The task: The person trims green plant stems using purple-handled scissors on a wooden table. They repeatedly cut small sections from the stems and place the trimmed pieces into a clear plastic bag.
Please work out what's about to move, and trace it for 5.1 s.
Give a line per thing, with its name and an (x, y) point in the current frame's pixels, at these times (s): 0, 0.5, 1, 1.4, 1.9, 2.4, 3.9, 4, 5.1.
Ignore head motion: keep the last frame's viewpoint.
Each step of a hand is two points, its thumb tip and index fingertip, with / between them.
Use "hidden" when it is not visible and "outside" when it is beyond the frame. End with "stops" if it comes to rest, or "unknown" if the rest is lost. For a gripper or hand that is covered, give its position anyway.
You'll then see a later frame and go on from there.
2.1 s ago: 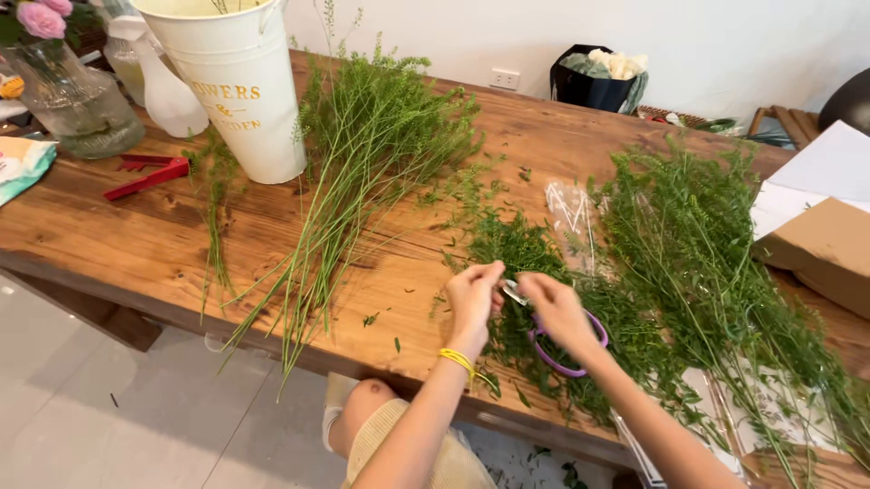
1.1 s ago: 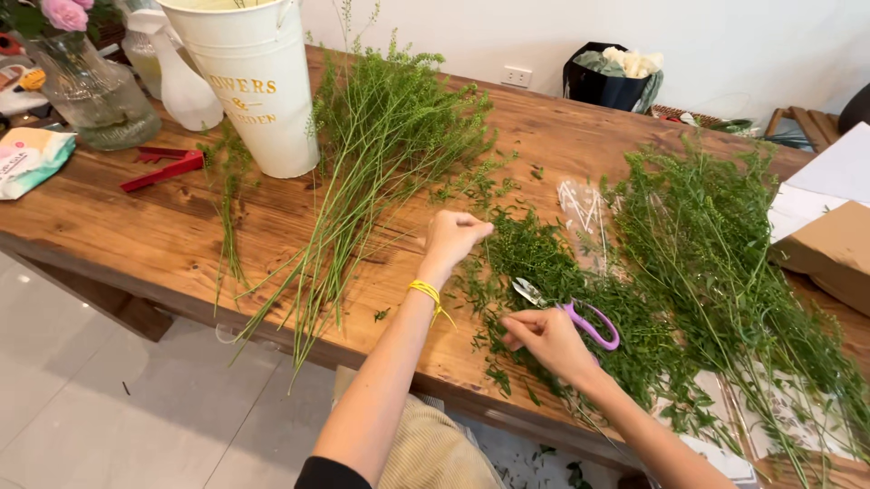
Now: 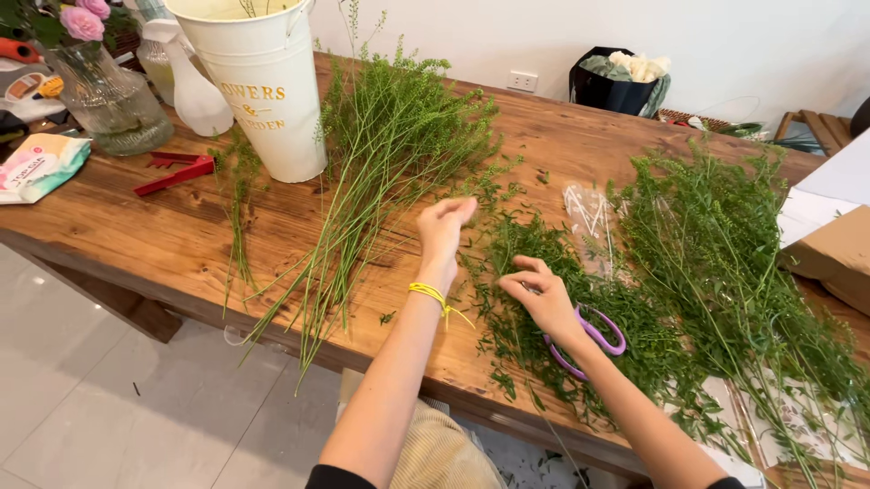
green plant stem: (495, 272) (515, 276) (448, 237) (512, 252) (496, 254) (490, 257) (480, 238) (481, 242) (504, 245)
left hand: (479, 200)/(476, 201) (525, 250)/(517, 262) (446, 213)/(446, 220) (514, 251)/(515, 240) (494, 248)/(489, 241) (486, 248)/(484, 251) (483, 221)/(487, 226) (479, 218)/(486, 226) (501, 239)/(495, 228)
right hand: (502, 284)/(500, 279) (517, 268)/(512, 264) (583, 279)/(588, 274) (532, 227)/(516, 234) (502, 251)/(503, 243) (499, 257)/(491, 260) (479, 238)/(475, 238) (484, 254)/(479, 253) (525, 241)/(523, 229)

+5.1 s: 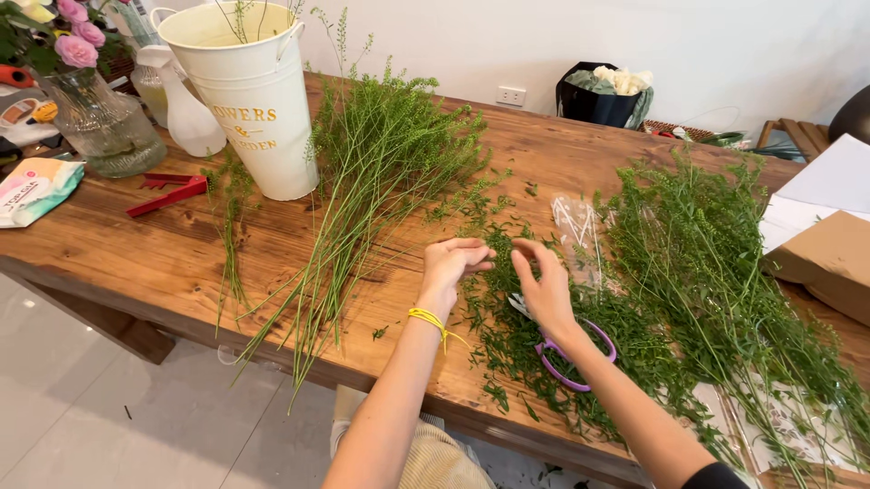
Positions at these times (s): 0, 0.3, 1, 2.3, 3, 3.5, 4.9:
green plant stem: (495, 258) (494, 252) (496, 265) (501, 279) (532, 276) (555, 261) hidden
left hand: (491, 252)/(485, 241) (497, 246)/(497, 239) (476, 237)/(478, 242) (452, 230)/(459, 242) (482, 240)/(494, 249) (503, 265)/(482, 244) (213, 213)/(200, 218)
right hand: (514, 254)/(512, 242) (496, 255)/(491, 248) (509, 282)/(505, 273) (524, 287)/(513, 288) (540, 275)/(522, 280) (565, 246)/(548, 243) (370, 317)/(373, 320)

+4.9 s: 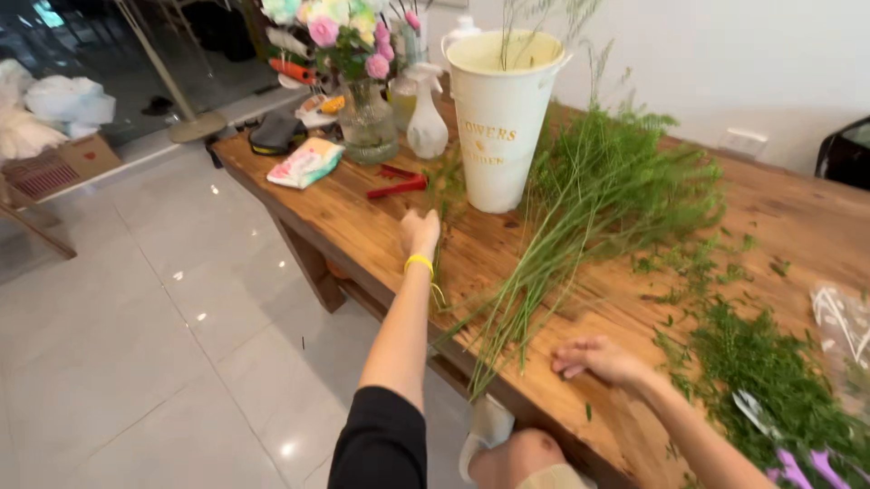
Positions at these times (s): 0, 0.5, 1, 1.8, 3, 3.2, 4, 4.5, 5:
green plant stem: hidden hidden hidden outside (862, 327) (844, 351) (775, 390) (772, 395) (779, 395)
left hand: (433, 210)/(420, 211) (559, 266)/(557, 253) (694, 361)/(680, 328) (653, 327)/(660, 322) (833, 367)/(841, 366) (833, 402)/(842, 413) (785, 347)/(780, 345) (780, 359)/(779, 356) (747, 339)/(751, 349)
right hand: (554, 353)/(552, 357) (565, 352)/(562, 355) outside outside outside/(869, 363) (832, 378)/(820, 363) (795, 472)/(815, 446) (790, 395)/(761, 400) (812, 439)/(797, 436)

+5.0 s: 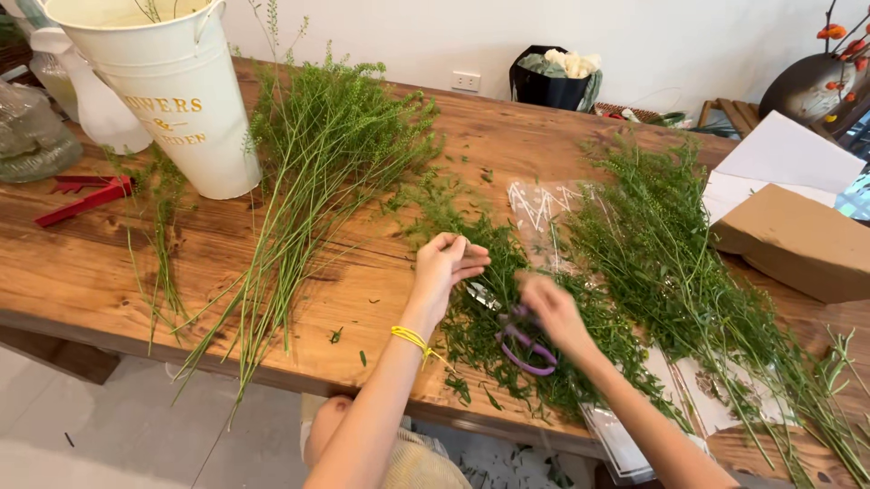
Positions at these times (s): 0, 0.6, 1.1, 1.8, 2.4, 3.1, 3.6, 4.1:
green plant stem: (492, 272) (524, 263) (522, 242) (503, 258) (499, 261) (494, 255) (481, 247) (488, 256)
left hand: (463, 237)/(467, 244) (464, 257)/(439, 240) (514, 202)/(516, 207) (481, 194)/(491, 205) (468, 195)/(483, 203) (509, 200)/(507, 206) (484, 211)/(491, 214) (456, 180)/(465, 189)
right hand: (518, 294)/(512, 296) (539, 235)/(521, 235) (530, 231)/(513, 230) (516, 280)/(505, 277) (511, 251)/(499, 259) (506, 254)/(487, 253) (490, 238)/(476, 249) (515, 263)/(507, 259)

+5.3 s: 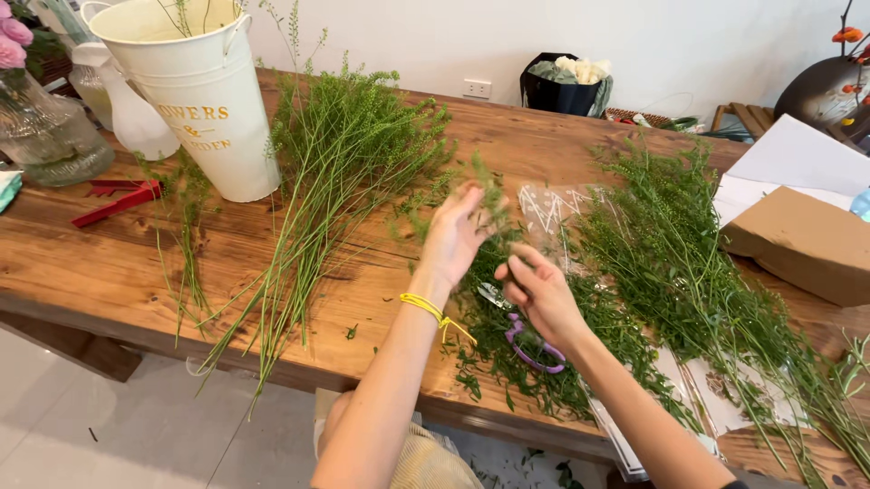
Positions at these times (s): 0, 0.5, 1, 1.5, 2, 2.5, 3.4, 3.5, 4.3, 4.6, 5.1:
green plant stem: (506, 255) (529, 277) (503, 257) (490, 276) (498, 254) (501, 245) (497, 263) (496, 264) (524, 295) (527, 285) (531, 254)
left hand: (479, 184)/(483, 181) (428, 179)/(425, 167) (500, 202)/(518, 219) (468, 193)/(497, 217) (501, 226)/(498, 224) (507, 219)/(504, 222) (505, 244)/(514, 256) (502, 240)/(516, 253) (416, 190)/(432, 204) (473, 245)/(477, 243) (517, 235)/(523, 233)
right hand: (520, 261)/(507, 244) (538, 279)/(527, 266) (512, 244)/(495, 246) (493, 273)/(486, 282) (509, 248)/(499, 248) (503, 223)/(489, 232) (499, 261)/(490, 267) (502, 268)/(493, 277) (537, 305)/(532, 308) (539, 287)/(530, 290) (588, 282)/(580, 294)

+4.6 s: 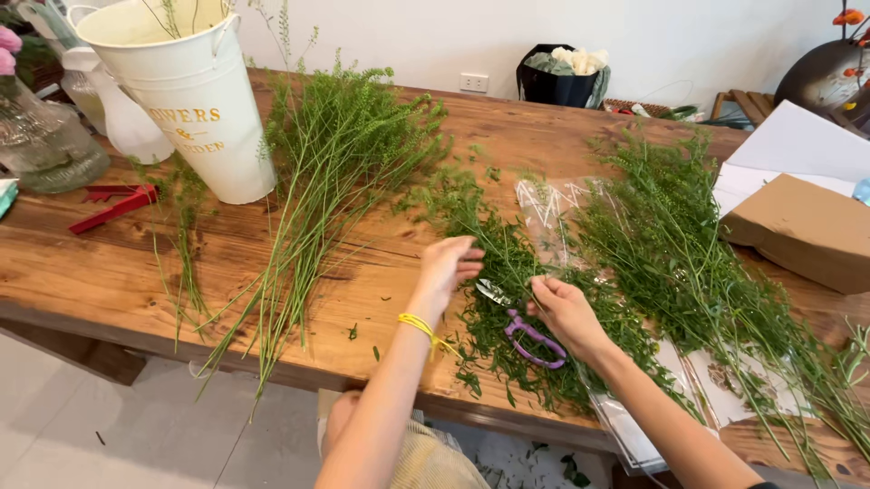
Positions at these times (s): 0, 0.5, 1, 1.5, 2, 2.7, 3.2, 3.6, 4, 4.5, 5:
green plant stem: (525, 280) (527, 249) (568, 246) (545, 238) (526, 230) (522, 226) (512, 239) (515, 238) (511, 259) (556, 255) (541, 257)
left hand: (470, 241)/(474, 239) (513, 230)/(519, 227) (582, 281)/(592, 266) (520, 208)/(526, 195) (519, 203)/(522, 206) (523, 203)/(521, 205) (503, 195)/(503, 198) (524, 222)/(519, 227) (502, 197)/(509, 212) (494, 237)/(493, 243) (481, 192)/(489, 187)
right hand: (537, 282)/(528, 285) (587, 275)/(579, 288) (576, 225)/(569, 216) (558, 227)/(541, 227) (535, 225)/(522, 231) (534, 213)/(524, 212) (517, 243)/(516, 236) (519, 234)/(505, 240) (508, 270)/(501, 278) (562, 241)/(549, 243) (555, 258)/(539, 246)

